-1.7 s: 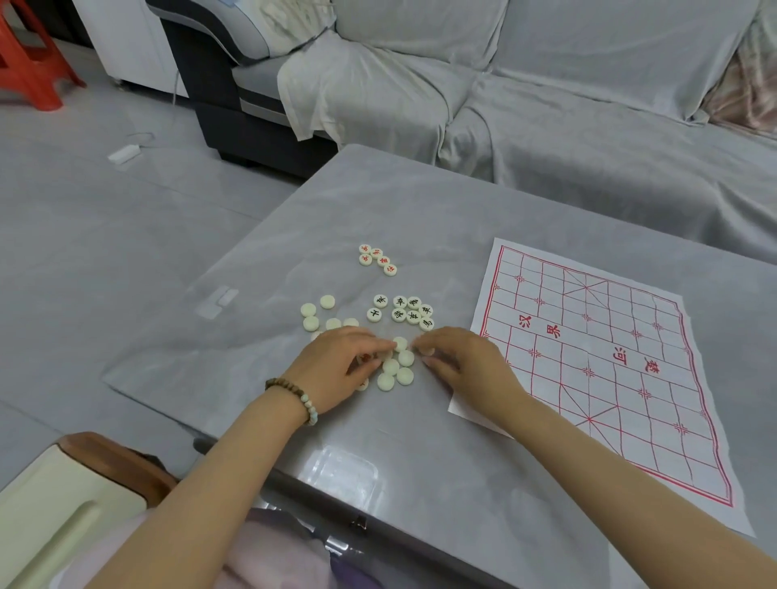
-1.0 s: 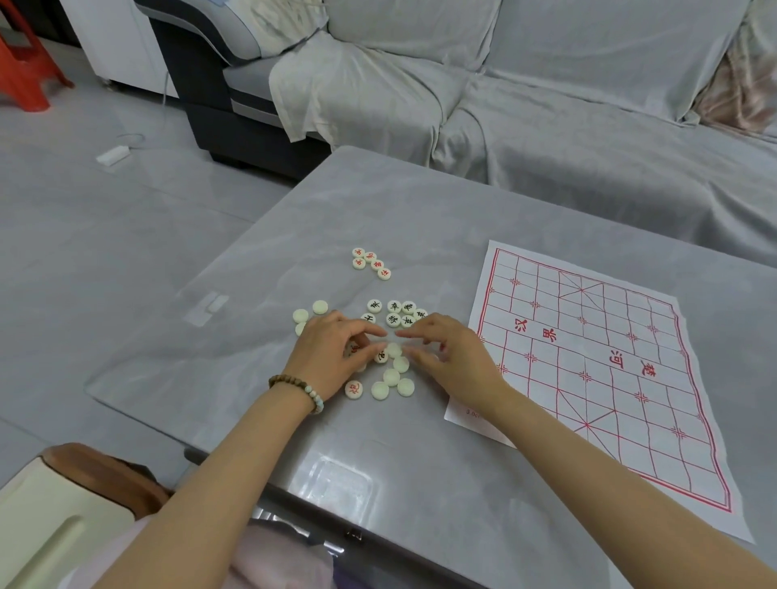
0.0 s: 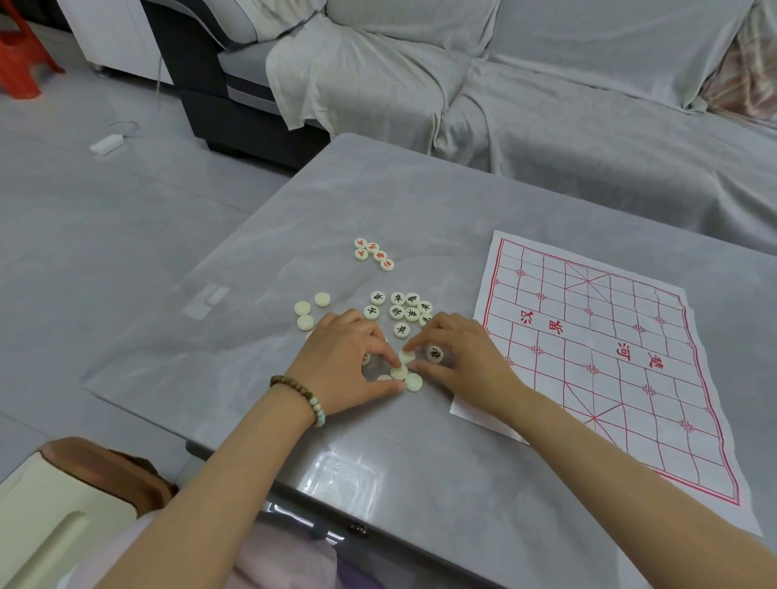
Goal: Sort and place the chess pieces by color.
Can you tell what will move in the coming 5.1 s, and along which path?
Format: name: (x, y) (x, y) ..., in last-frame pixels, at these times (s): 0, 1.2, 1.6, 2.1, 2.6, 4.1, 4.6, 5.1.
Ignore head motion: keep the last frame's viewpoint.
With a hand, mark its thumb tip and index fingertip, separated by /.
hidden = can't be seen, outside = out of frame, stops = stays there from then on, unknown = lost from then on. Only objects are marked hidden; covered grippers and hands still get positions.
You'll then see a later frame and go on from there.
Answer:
black-marked round chess piece: (413, 381) (413, 381) (413, 381) (411, 356) hidden hidden hidden hidden
red-marked round chess piece: (398, 372) (389, 348) (389, 348) (389, 348) (389, 348) hidden hidden hidden
left hand: (414, 383)/(402, 368) (395, 389)/(390, 369) (398, 350)/(385, 348) (343, 332)/(369, 314) (309, 308)/(328, 285) (292, 316)/(300, 305) (260, 303)/(273, 287) (266, 299)/(267, 265)
right hand: (406, 361)/(404, 349) (427, 342)/(440, 346) (440, 352)/(433, 345) (408, 384)/(405, 326) (369, 371)/(363, 318) (315, 422)/(319, 351) (285, 293)/(312, 261) (316, 270)/(316, 245)

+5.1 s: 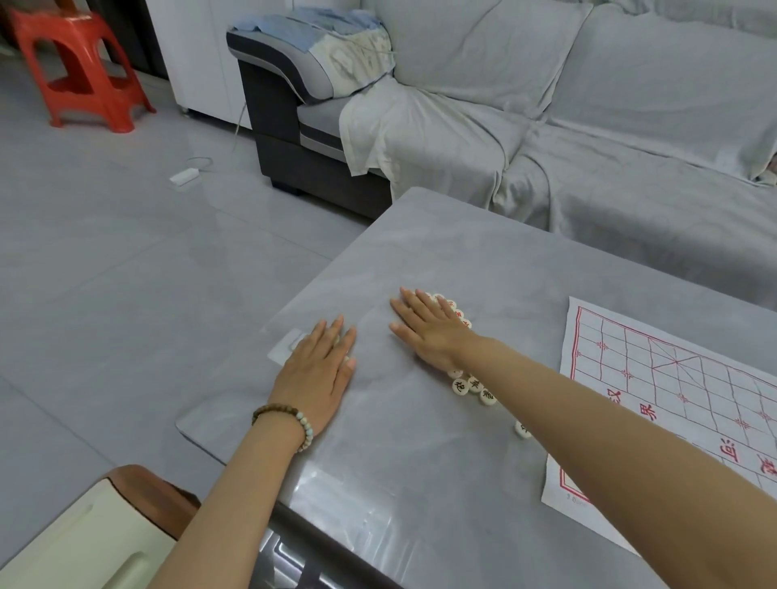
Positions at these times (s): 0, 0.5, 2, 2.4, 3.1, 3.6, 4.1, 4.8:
bunch of red-marked chess pieces: (452, 307) hidden (461, 292) stops
left hand: (355, 354)/(352, 317) (419, 368)/(423, 327) (396, 384)/(393, 374) (387, 390)/(381, 376) (408, 396)/(404, 379) (404, 377)/(391, 371) (386, 360)/(384, 355) (365, 341)/(359, 350)
right hand: (395, 324)/(393, 297) (427, 285)/(421, 269) (444, 397)/(437, 386) (415, 391)/(410, 384) (417, 379)/(421, 382) (435, 387)/(437, 368) (460, 409)/(436, 369) (384, 353)/(390, 346)

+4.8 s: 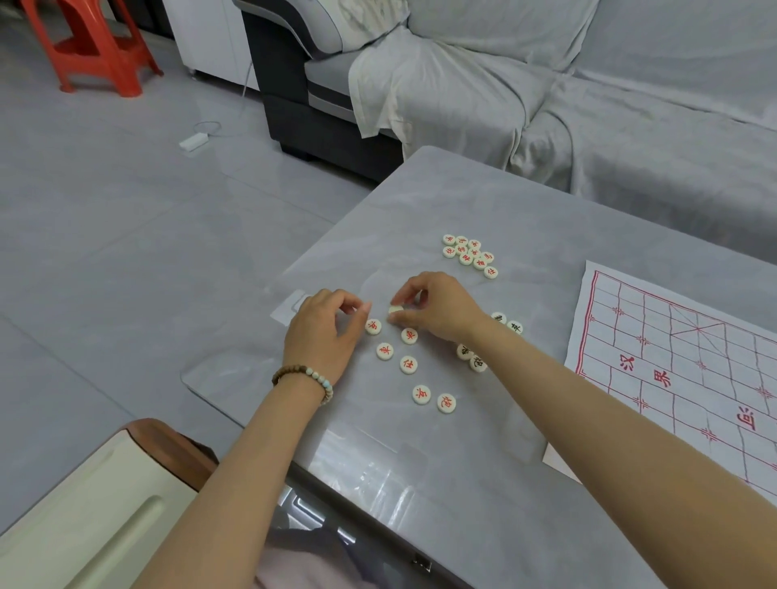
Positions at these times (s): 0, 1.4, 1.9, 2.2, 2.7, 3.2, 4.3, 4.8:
black-marked round chess piece: (529, 389) (529, 389) (529, 389) (529, 389) (493, 389) (457, 389) stops
black-marked round chess piece: (464, 320) (464, 320) (464, 320) (464, 320) (464, 320) (401, 325) hidden hidden
black-marked round chess piece: hidden (457, 330) (457, 330) (457, 330) (457, 330) (395, 337) (397, 338) hidden
bunch of red-marked chess pieces: (469, 254) (469, 254) (469, 254) (472, 244) (477, 255) (477, 255) (481, 255) (492, 265)
left hand: (367, 302)/(361, 310) (293, 280)/(309, 267) (352, 273)/(364, 267) (385, 287)/(388, 275) (414, 293)/(418, 284) (365, 274)/(371, 265) (411, 296)/(401, 272) (451, 396)/(430, 304)
right hand: (388, 314)/(394, 308) (370, 375)/(354, 331) (405, 270)/(396, 244) (438, 268)/(429, 242) (476, 323)/(476, 296) (417, 310)/(415, 280) (463, 250)/(460, 231) (447, 374)/(450, 335)

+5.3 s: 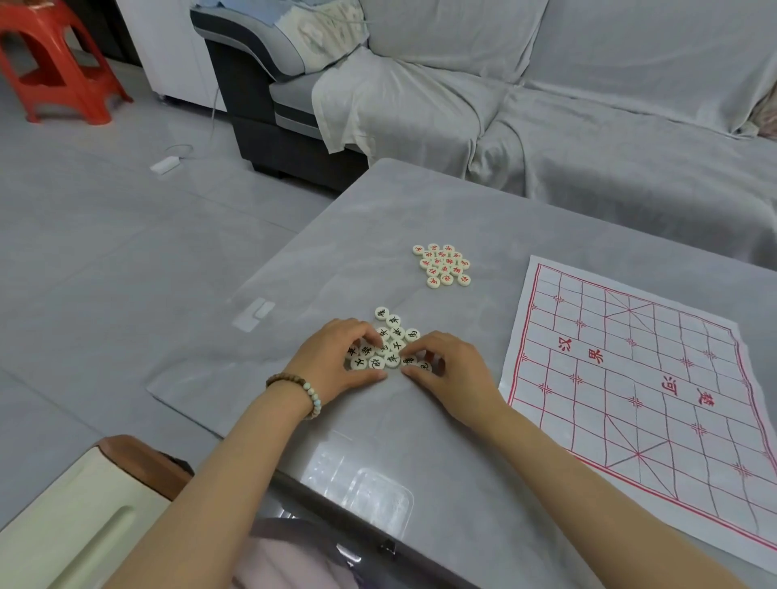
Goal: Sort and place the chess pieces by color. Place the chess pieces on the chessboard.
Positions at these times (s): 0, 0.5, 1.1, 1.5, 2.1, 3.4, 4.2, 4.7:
left hand: (388, 373)/(382, 345) (391, 368)/(390, 355) (581, 390)/(583, 367) (612, 417)/(618, 377) (586, 409)/(588, 377) (410, 377)/(409, 344) (407, 369)/(413, 345) (513, 389)/(518, 366)
right hand: (402, 368)/(401, 356) (412, 373)/(412, 362) (627, 397)/(628, 385) (636, 427)/(637, 399) (614, 416)/(621, 410) (417, 373)/(414, 347) (434, 373)/(432, 361) (552, 393)/(552, 382)

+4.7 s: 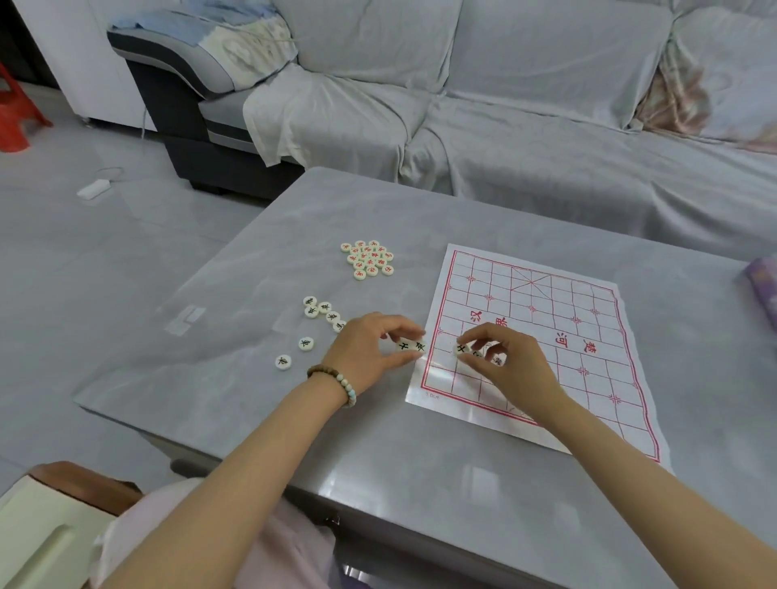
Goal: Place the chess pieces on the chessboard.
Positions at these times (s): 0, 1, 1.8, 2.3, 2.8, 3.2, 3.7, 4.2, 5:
left hand: (423, 354)/(425, 334) (341, 356)/(340, 328) (319, 341)/(319, 318) (307, 336)/(308, 316) (351, 339)/(354, 315) (501, 338)/(502, 316) (504, 322)/(505, 316) (326, 320)/(317, 284) (318, 319)/(319, 297)
right hand: (458, 355)/(456, 345) (382, 366)/(377, 347) (338, 329)/(343, 324) (319, 326)/(319, 313) (381, 338)/(380, 328) (535, 349)/(535, 342) (544, 337)/(531, 338) (354, 320)/(350, 293) (333, 321)/(332, 306)

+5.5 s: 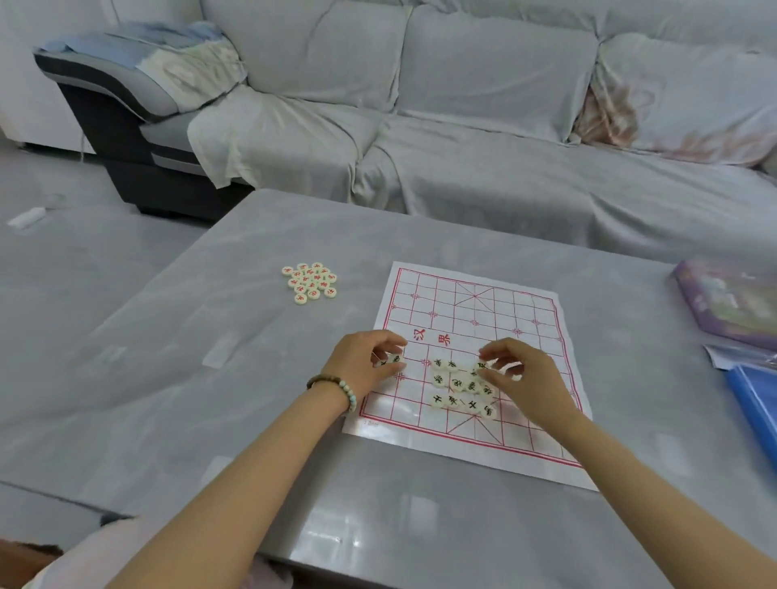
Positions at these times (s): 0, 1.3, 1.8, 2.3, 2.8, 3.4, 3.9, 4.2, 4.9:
bunch of red-marked chess pieces: (311, 281) (315, 273) (336, 284) (337, 296) (325, 299) stops
left hand: (404, 361)/(405, 338) (333, 274)/(324, 253) (351, 296)/(350, 271) (352, 316)/(342, 280) (345, 295)/(345, 280) (354, 294)/(356, 286) (331, 302)/(333, 292) (334, 298)/(336, 291) (450, 313)/(454, 297)
right hand: (479, 371)/(478, 356) (373, 263)/(375, 248) (386, 304)/(390, 279) (360, 305)/(349, 283) (363, 292)/(358, 284) (418, 312)/(416, 302) (340, 308)/(337, 295) (347, 309)/(343, 305) (471, 322)/(468, 318)

